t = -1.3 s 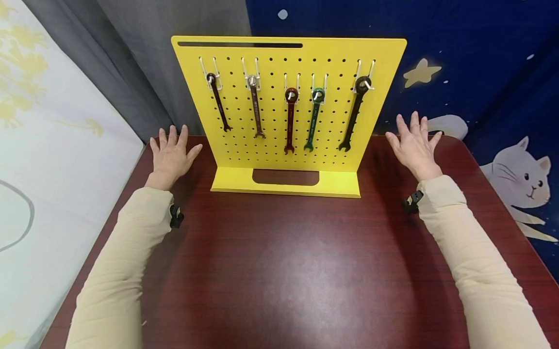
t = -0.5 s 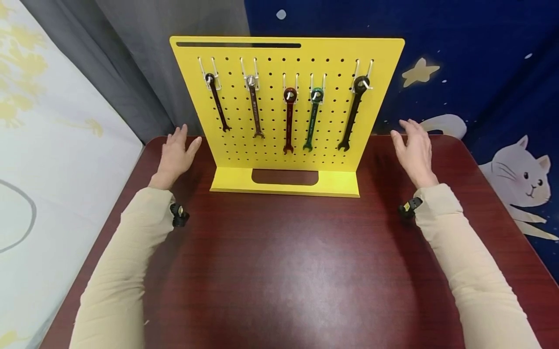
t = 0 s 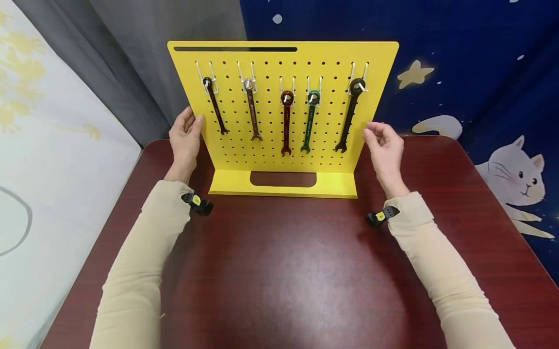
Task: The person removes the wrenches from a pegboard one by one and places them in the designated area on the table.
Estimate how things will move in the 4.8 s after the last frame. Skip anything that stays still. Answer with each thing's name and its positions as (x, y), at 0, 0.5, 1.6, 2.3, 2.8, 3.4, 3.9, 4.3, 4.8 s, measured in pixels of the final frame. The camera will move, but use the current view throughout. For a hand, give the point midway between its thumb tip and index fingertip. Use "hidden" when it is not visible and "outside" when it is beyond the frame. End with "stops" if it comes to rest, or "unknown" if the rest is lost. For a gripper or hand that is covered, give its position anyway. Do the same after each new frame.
black combination wrench: (349, 115) (349, 115) (349, 119) (354, 124) (367, 127) (389, 138) (386, 156) (384, 167) (381, 174)
right hand: (362, 127) (345, 125) (342, 124) (348, 130) (361, 134) (383, 142) (382, 157) (381, 167) (379, 172)

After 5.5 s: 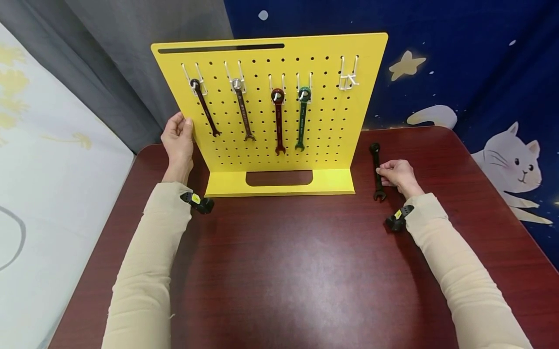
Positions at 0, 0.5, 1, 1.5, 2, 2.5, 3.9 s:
right hand: (374, 170) (375, 171) (375, 171) (375, 172) (375, 172) (375, 172) (331, 134)

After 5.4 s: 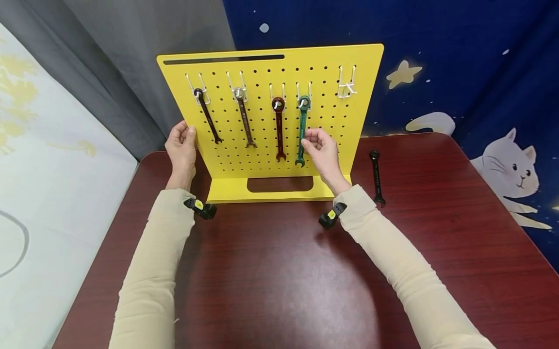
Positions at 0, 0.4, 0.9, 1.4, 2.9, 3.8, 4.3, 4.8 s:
green-blue combination wrench: (302, 132) (302, 135) (301, 140) (306, 145) (394, 169) (391, 176) stops
right hand: (298, 137) (298, 140) (298, 146) (303, 151) (391, 171) (388, 175) stops

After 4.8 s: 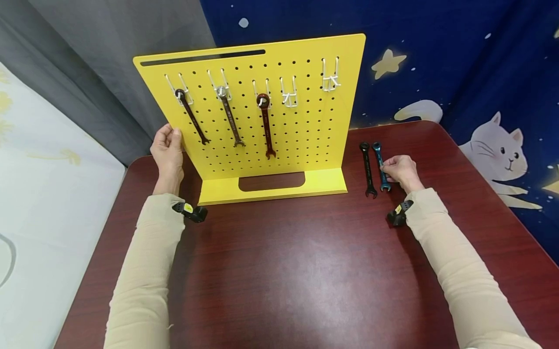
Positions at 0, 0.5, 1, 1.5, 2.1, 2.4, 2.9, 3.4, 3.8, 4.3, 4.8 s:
right hand: (378, 168) (380, 168) (379, 169) (378, 168) (377, 156) (363, 148) (319, 142) (288, 140) (273, 137) (265, 136) (262, 138)

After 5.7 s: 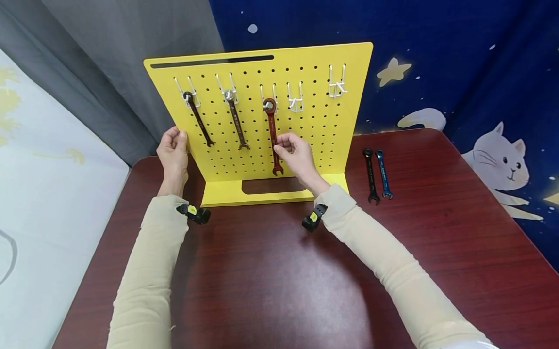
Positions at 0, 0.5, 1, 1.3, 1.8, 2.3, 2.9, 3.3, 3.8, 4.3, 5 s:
red combination wrench: (273, 138) (274, 137) (272, 139) (273, 142) (277, 146) (301, 150) (336, 150) (361, 151) (385, 162) (399, 167) (399, 174)
right hand: (270, 144) (271, 144) (269, 147) (269, 149) (274, 155) (297, 157) (331, 157) (355, 158) (379, 164) (395, 170) (396, 175)

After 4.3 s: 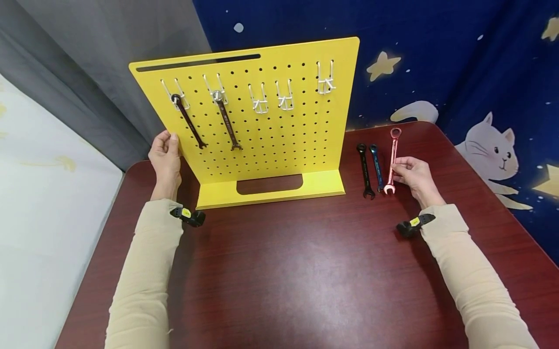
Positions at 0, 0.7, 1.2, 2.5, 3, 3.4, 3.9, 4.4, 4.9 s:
right hand: (388, 164) (390, 169) (389, 170) (390, 170) (390, 171) (391, 171) (387, 161) (341, 145) (285, 140)

